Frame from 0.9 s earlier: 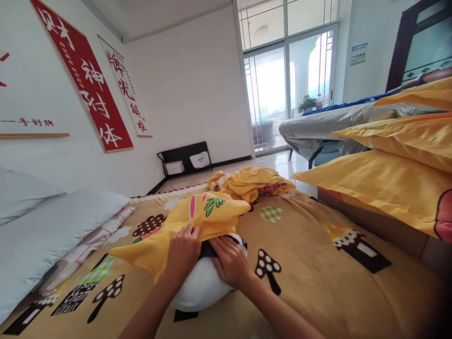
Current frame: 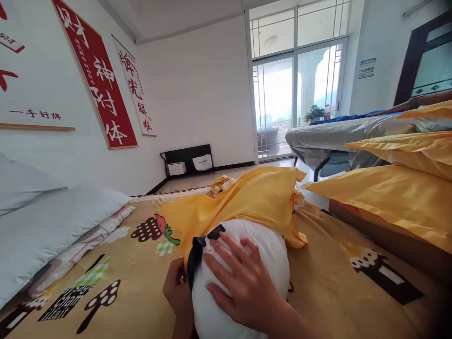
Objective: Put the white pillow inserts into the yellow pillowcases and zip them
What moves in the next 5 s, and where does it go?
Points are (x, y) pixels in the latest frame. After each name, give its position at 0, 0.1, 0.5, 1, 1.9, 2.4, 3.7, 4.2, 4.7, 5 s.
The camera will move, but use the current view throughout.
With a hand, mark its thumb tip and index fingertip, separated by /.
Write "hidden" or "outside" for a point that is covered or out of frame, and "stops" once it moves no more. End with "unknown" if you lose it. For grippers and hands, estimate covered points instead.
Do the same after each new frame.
white pillow insert: (247, 264) (243, 262) (235, 266) (239, 247) (221, 230) (213, 228) hidden (153, 244) (216, 237) (224, 236)
yellow pillowcase with "Hi" print: (247, 202) (244, 202) (233, 198) (235, 198) (247, 208) (243, 210) hidden (211, 259) (264, 266) (271, 266)
right hand: (210, 290)/(204, 256) (213, 301)/(206, 259) (210, 249)/(209, 231) (208, 294)/(197, 265) (198, 263)/(194, 258) (197, 268)/(185, 261) unknown

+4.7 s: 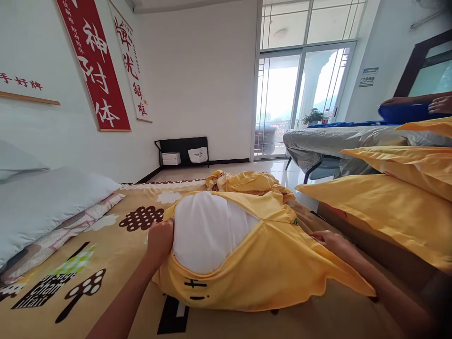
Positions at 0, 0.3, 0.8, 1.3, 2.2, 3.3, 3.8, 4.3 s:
white pillow insert: (208, 231) (217, 230) (205, 237) (234, 224) (204, 203) (203, 237) (203, 234) (206, 231)
yellow pillowcase with "Hi" print: (254, 262) (261, 262) (257, 255) (263, 251) (233, 245) (240, 286) (234, 287) (231, 277)
left hand: (170, 225)/(171, 230) (187, 219)/(185, 228) (178, 228)/(171, 239) (186, 212)/(179, 224) (175, 233)/(171, 228) (118, 288)/(108, 287) (156, 237)/(160, 235) (153, 253)/(155, 249)
right hand: (301, 229)/(303, 233) (235, 218)/(229, 206) (205, 218)/(205, 218) (197, 244)/(196, 241) (228, 219)/(237, 226) (270, 226)/(269, 231) (270, 217)/(267, 213) (267, 212)/(262, 211)

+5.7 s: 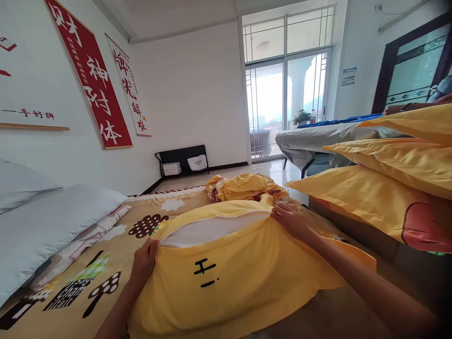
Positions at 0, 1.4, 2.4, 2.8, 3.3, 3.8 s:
white pillow insert: (210, 230) (212, 249) (208, 226) (212, 232) (210, 223) hidden
yellow pillowcase with "Hi" print: (233, 268) (245, 286) (233, 263) (235, 264) (233, 259) (233, 256)
left hand: (154, 240)/(153, 250) (150, 267)/(157, 264) (160, 229)/(161, 231) (175, 251)/(178, 250) (189, 236)/(190, 242) (193, 224)/(192, 231)
right hand: (272, 214)/(272, 217) (280, 223)/(273, 222) (260, 209)/(264, 214) (257, 212)/(262, 218) (255, 216)/(260, 220) (255, 216)/(259, 221)

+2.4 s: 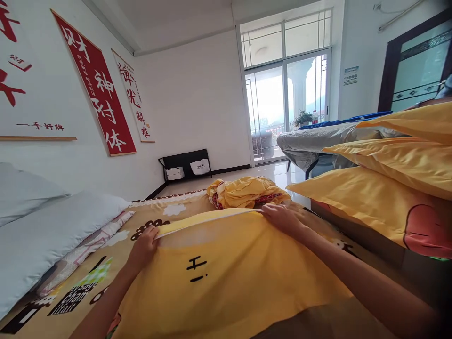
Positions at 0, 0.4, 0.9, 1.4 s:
left hand: (158, 235)/(160, 237) (172, 257)/(175, 256) (186, 242)/(187, 247) (191, 229)/(190, 236)
right hand: (257, 213)/(262, 218) (254, 216)/(260, 222) (252, 221)/(258, 225) (252, 221)/(257, 225)

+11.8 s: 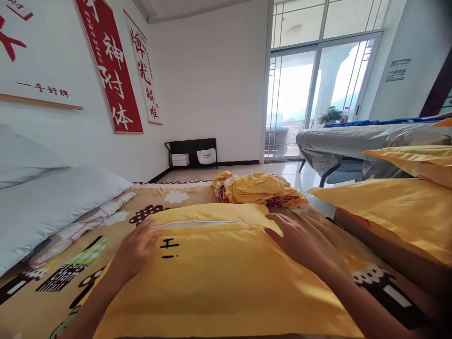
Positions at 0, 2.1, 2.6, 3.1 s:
yellow pillowcase with "Hi" print: (219, 273) (215, 263) (215, 271) (205, 271)
right hand: (266, 228)/(264, 219) (308, 296)/(298, 294) (335, 318)/outside (322, 287)/(314, 278)

